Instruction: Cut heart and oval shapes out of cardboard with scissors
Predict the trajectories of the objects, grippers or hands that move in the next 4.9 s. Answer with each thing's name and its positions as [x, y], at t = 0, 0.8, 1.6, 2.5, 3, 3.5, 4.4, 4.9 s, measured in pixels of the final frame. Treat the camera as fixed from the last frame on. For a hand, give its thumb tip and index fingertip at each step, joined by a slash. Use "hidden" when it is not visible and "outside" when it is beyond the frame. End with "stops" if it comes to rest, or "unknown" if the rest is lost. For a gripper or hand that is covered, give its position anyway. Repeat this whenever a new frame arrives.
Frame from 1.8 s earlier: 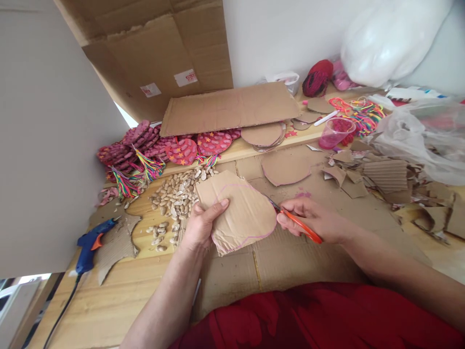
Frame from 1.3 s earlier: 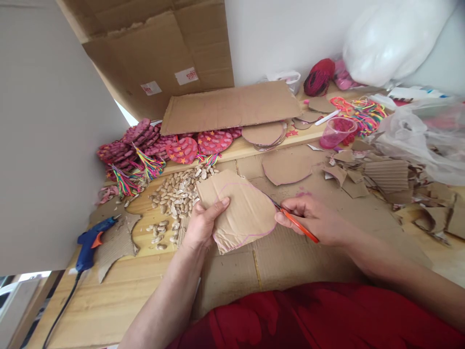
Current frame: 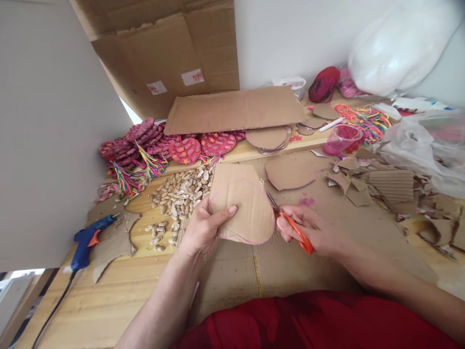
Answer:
orange-handled scissors: [288, 220] [291, 223] [291, 223] [289, 225] [291, 225] [291, 227] [291, 227] [287, 233]
cardboard piece with pink traced outline: [241, 205] [245, 208] [244, 206] [244, 208] [244, 209] [246, 213] [246, 214] [243, 222]
left hand: [237, 208]/[229, 194] [242, 211]/[235, 194] [241, 209]/[233, 190] [242, 212]/[235, 196] [243, 213]/[236, 196] [243, 218]/[240, 201] [245, 220]/[243, 202] [241, 215]/[239, 203]
right hand: [273, 222]/[288, 233] [275, 221]/[294, 234] [276, 220]/[293, 235] [273, 221]/[293, 236] [276, 221]/[298, 237] [276, 225]/[296, 240] [275, 224]/[297, 240] [269, 237]/[293, 244]

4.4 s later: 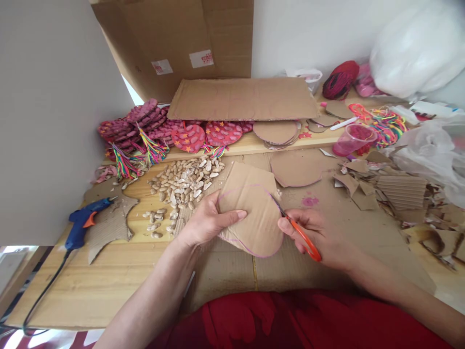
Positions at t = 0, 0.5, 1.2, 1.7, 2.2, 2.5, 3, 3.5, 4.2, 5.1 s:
orange-handled scissors: [294, 225] [289, 231] [288, 232] [290, 234] [287, 228] [285, 228] [290, 232] [288, 232] [287, 232] [291, 231]
cardboard piece with pink traced outline: [249, 208] [245, 216] [245, 219] [247, 224] [245, 221] [243, 219] [247, 224] stops
left hand: [248, 215]/[246, 196] [244, 208]/[241, 197] [247, 212]/[241, 202] [252, 217]/[247, 207] unknown
right hand: [278, 221]/[298, 239] [271, 233]/[294, 242] [270, 230]/[294, 244] [272, 231]/[292, 248] [268, 235]/[284, 238] [274, 231]/[286, 238] [272, 232]/[293, 241] [267, 232]/[291, 240] [266, 231]/[289, 240] [270, 228]/[289, 243]

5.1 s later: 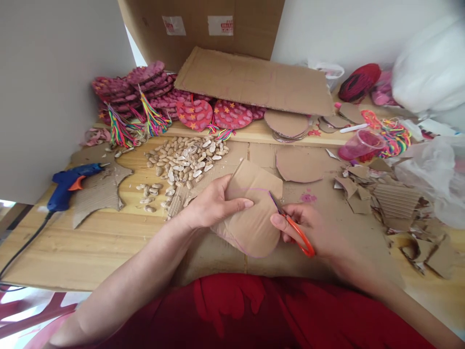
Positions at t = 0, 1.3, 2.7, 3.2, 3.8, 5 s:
orange-handled scissors: [290, 222] [302, 203] [296, 222] [292, 222] [292, 222] [288, 224]
cardboard piece with pink traced outline: [249, 207] [257, 216] [248, 210] [247, 209] [249, 211] [249, 213]
left hand: [256, 202]/[247, 192] [262, 207]/[256, 196] [255, 201]/[248, 193] [253, 201]/[248, 191] [256, 204]/[249, 193] [256, 207]/[254, 194]
right hand: [270, 216]/[284, 234] [277, 203]/[286, 209] [277, 218]/[288, 237] [275, 217]/[289, 234] [272, 217]/[290, 235] [269, 220]/[288, 239]

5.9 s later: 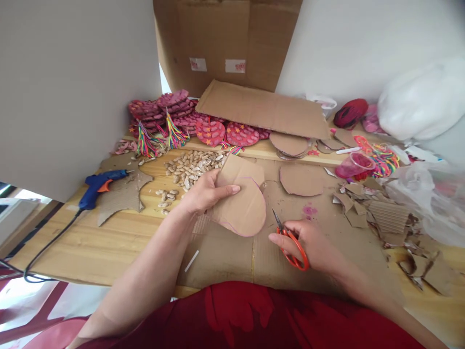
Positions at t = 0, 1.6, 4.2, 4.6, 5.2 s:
cardboard piece with pink traced outline: [240, 197] [256, 231] [236, 276] [262, 254] [273, 228]
left hand: [245, 192]/[241, 183] [260, 208]/[258, 209] [273, 227]/[263, 236] [274, 215]/[258, 223] [272, 254]/[292, 261]

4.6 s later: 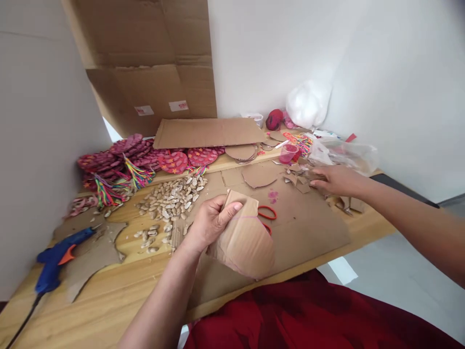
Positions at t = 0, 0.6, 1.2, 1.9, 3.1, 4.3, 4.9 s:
orange-handled scissors: [263, 217] [263, 217] [263, 217] [263, 217] [251, 198] [257, 199] [257, 199]
cardboard piece with pink traced outline: [243, 237] [238, 210] [237, 208] [253, 194] [215, 186] [226, 193] [227, 193]
left hand: [241, 204]/[234, 216] [244, 227]/[254, 223] [247, 225]/[259, 224] [244, 198]/[243, 190] [213, 187]/[204, 183] [224, 193]/[215, 188] [225, 193]/[215, 188]
right hand: [310, 178]/[314, 182] [297, 190]/[290, 186] [285, 205]/[281, 184] [277, 189]/[278, 201] [244, 201]/[248, 208] [249, 201]/[261, 209] [248, 205]/[261, 209]

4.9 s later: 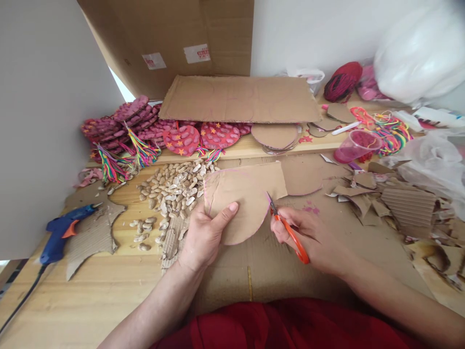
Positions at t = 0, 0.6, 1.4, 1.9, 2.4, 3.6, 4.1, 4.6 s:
orange-handled scissors: [286, 226] [287, 226] [286, 227] [286, 228] [287, 230] [285, 231] [290, 232] [285, 237]
cardboard piece with pink traced outline: [240, 201] [240, 201] [240, 200] [240, 202] [241, 203] [244, 204] [247, 205] [243, 210]
left hand: [237, 204]/[226, 186] [236, 205]/[226, 186] [237, 205]/[228, 187] [238, 206]/[226, 187] [239, 207]/[228, 187] [243, 207]/[235, 188] [245, 209]/[238, 189] [240, 207]/[237, 191]
right hand: [268, 228]/[287, 238] [270, 228]/[287, 238] [270, 229]/[289, 238] [269, 229]/[291, 238] [271, 228]/[294, 241] [272, 227]/[291, 243] [275, 227]/[297, 245] [269, 235]/[291, 250]

